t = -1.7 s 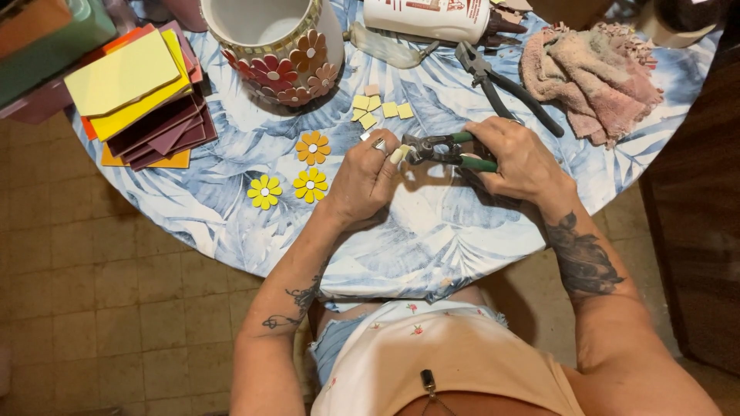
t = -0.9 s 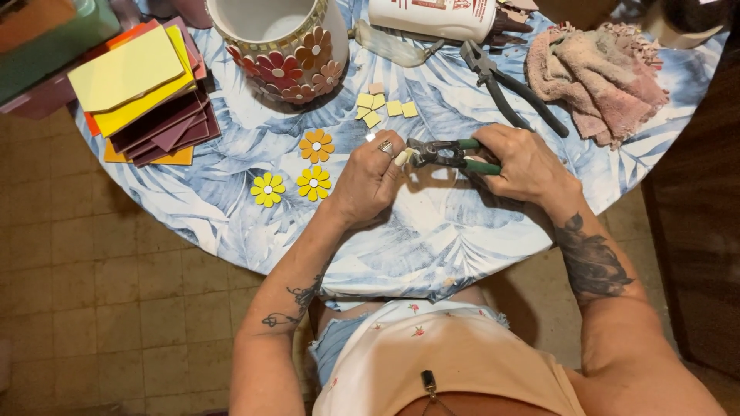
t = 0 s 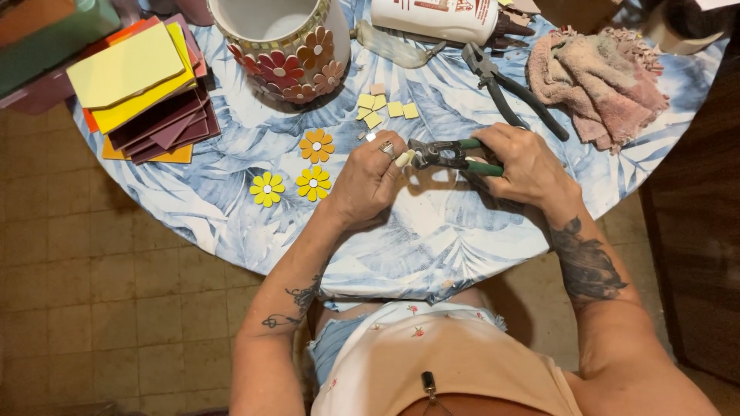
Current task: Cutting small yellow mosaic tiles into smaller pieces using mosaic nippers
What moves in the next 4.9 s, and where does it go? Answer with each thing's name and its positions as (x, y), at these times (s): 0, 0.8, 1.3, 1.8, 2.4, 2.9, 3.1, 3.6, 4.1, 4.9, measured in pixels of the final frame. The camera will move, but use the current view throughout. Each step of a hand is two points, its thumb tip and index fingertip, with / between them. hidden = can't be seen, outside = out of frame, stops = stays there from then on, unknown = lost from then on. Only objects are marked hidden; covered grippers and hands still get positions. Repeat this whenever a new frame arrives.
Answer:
green-handled mosaic nippers: (450, 155) (449, 155) (447, 154) (484, 115) (487, 116) (488, 121) (478, 128) (475, 139) (478, 159) (462, 167)
small pale yellow tile piece: (410, 154) (407, 149) (407, 149) (422, 168) (414, 166) (420, 168) (421, 168) (426, 170) (413, 157) (411, 152)
left hand: (404, 151)/(404, 168) (396, 145)/(403, 167) (400, 147)/(405, 166) (419, 162)/(414, 182) (406, 158)/(409, 177) (409, 145)/(414, 175) (412, 143)/(418, 180) (420, 155)/(415, 189) (406, 149)/(412, 170) (402, 141)/(404, 166)
right hand: (470, 161)/(470, 142) (466, 161)/(466, 142) (465, 162)/(465, 140) (446, 172)/(447, 141) (427, 174)/(435, 144) (424, 180)/(434, 148) (420, 181)/(433, 145) (420, 183)/(438, 144) (494, 180)/(486, 160) (485, 182)/(479, 162)

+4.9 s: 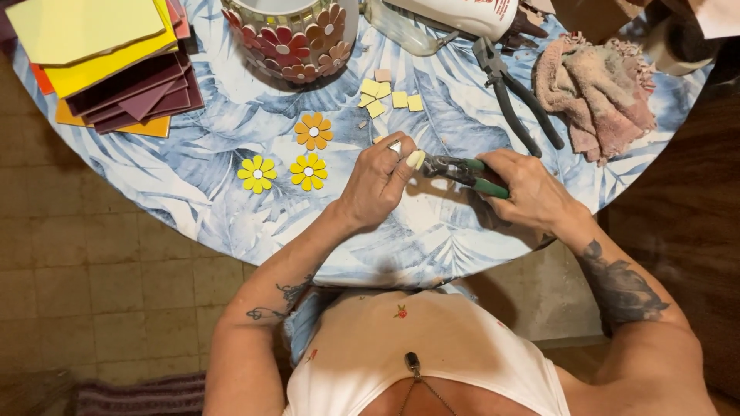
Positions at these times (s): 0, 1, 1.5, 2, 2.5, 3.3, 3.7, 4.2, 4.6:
left hand: (412, 149)/(411, 172) (413, 157)/(414, 180) stops

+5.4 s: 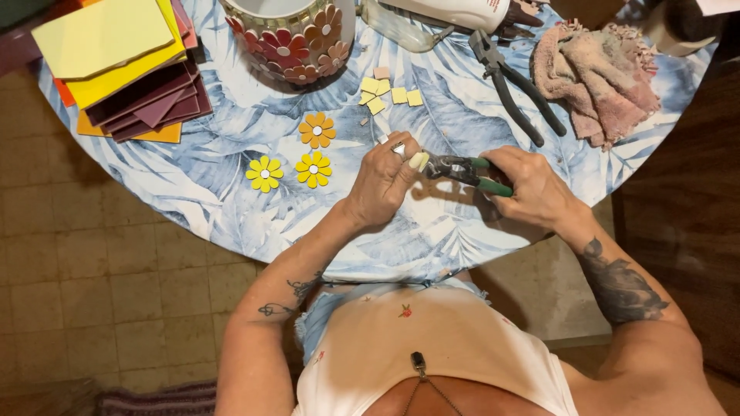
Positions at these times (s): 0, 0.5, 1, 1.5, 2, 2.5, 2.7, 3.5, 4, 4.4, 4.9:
small pale yellow tile piece: (423, 161) (424, 161) (428, 160) (426, 162) (427, 166) (426, 169) (427, 170) (427, 178) (427, 170) stops
left hand: (414, 154)/(415, 176) (420, 154)/(417, 176) (414, 155)/(420, 175) (418, 156)/(422, 175) (417, 158)/(422, 179) (415, 163)/(416, 181) (417, 163)/(417, 181) (420, 169)/(425, 189) (420, 159)/(424, 177) stops
right hand: (485, 187)/(482, 163) (484, 184)/(482, 164) (488, 190)/(482, 170) (485, 186)/(484, 171) (484, 186)/(483, 170) (486, 187)/(484, 166) (486, 188)/(484, 170) (487, 188)/(484, 170) (487, 190)/(487, 174) (483, 184)/(483, 169) (489, 183)/(492, 181)

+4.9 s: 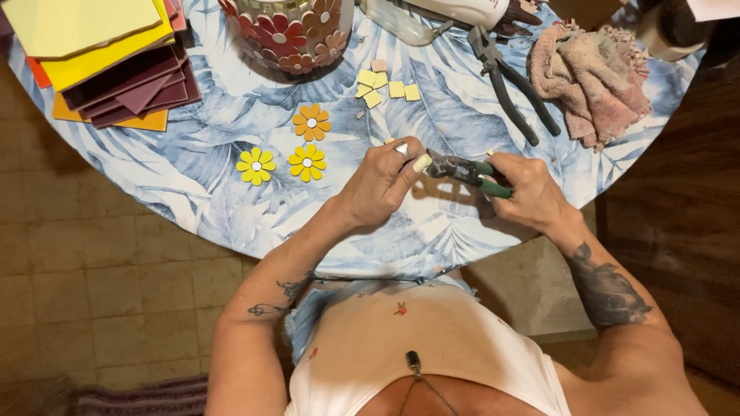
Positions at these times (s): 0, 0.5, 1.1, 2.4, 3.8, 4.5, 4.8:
green-handled mosaic nippers: (466, 171) (466, 172) (465, 175) (467, 178) (467, 181) (498, 153) (496, 152)
small pale yellow tile piece: (425, 161) (425, 165) (424, 169) (426, 174) (425, 177) (407, 162) (413, 168)
left hand: (418, 157)/(422, 174) (417, 158)/(422, 177) (420, 159)/(425, 179) (421, 161)/(429, 180) (420, 165)/(431, 183) (397, 167)/(414, 154) (405, 179)/(419, 158)
right hand: (484, 181)/(487, 179) (481, 185)/(481, 164) (485, 186)/(483, 177) (486, 187)/(482, 172) (487, 183)/(497, 185) (476, 168)/(475, 159) (476, 169)/(475, 158)

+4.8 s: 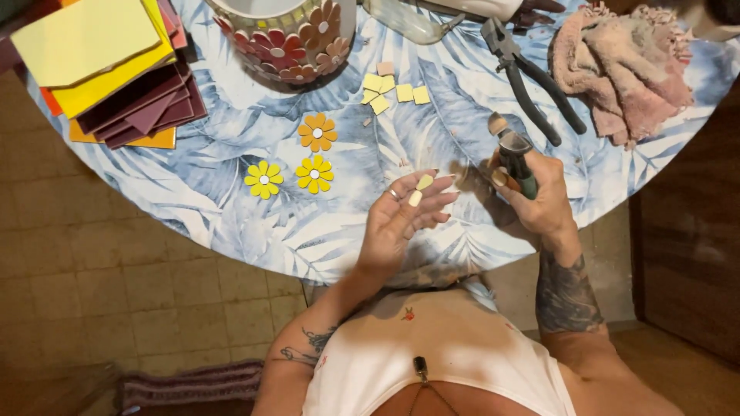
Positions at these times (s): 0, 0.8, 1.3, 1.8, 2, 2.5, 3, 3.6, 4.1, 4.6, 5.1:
green-handled mosaic nippers: (515, 158) (480, 182) (479, 184) (477, 185) (476, 186) (476, 187) (476, 185) (479, 185) (475, 185) (475, 185) (516, 139)
small pale yellow tile piece: (424, 181) (428, 180) (429, 184) (426, 186) (425, 187) (424, 189) (425, 187) (424, 186) (424, 187) (422, 189) (440, 205)
left hand: (415, 194)/(431, 169) (420, 179)/(427, 183) (419, 179)/(428, 182) (415, 181)/(425, 184) (414, 181)/(425, 185) (414, 181)/(424, 186) (415, 179)/(425, 185) (416, 180)/(426, 186) (410, 179)/(421, 186) (409, 179)/(421, 188) (429, 198)/(444, 200)
right hand: (493, 177)/(492, 165) (504, 200)/(497, 174) (500, 202)/(493, 174) (497, 201)/(492, 178) (497, 198)/(492, 180) (496, 196)/(495, 186) (495, 197)/(490, 176) (498, 193)/(495, 185) (493, 196)/(490, 178) (494, 196)/(489, 182) (499, 174)/(498, 174)

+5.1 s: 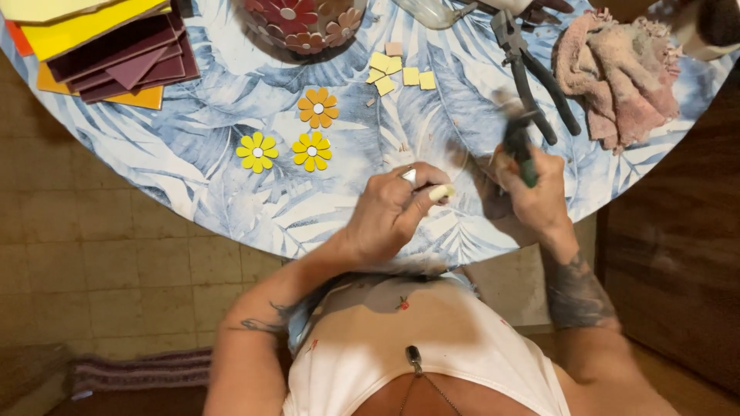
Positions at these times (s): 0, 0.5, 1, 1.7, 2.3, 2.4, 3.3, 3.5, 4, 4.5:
green-handled mosaic nippers: (518, 135) (539, 136) (547, 134) (545, 134) (553, 135) (551, 135) (544, 153) stops
small pale yellow tile piece: (446, 190) (430, 169) (437, 167) (446, 195) (322, 218) (318, 213) (307, 221) (309, 220) (298, 217) (279, 207)
left hand: (435, 181)/(449, 185) (419, 173)/(433, 162) (428, 187)/(438, 161) (446, 196)/(448, 191) (319, 215)/(319, 210) (317, 214)/(311, 205) (305, 236)/(287, 211) (298, 238)/(299, 215) (297, 227)/(283, 215) (286, 221)/(272, 197)
right hand: (498, 168)/(497, 168) (499, 163)/(490, 158) (499, 164)/(494, 154) (496, 166)/(493, 153) (492, 170)/(492, 158) (493, 170)/(492, 158) (497, 170)/(497, 160) stops

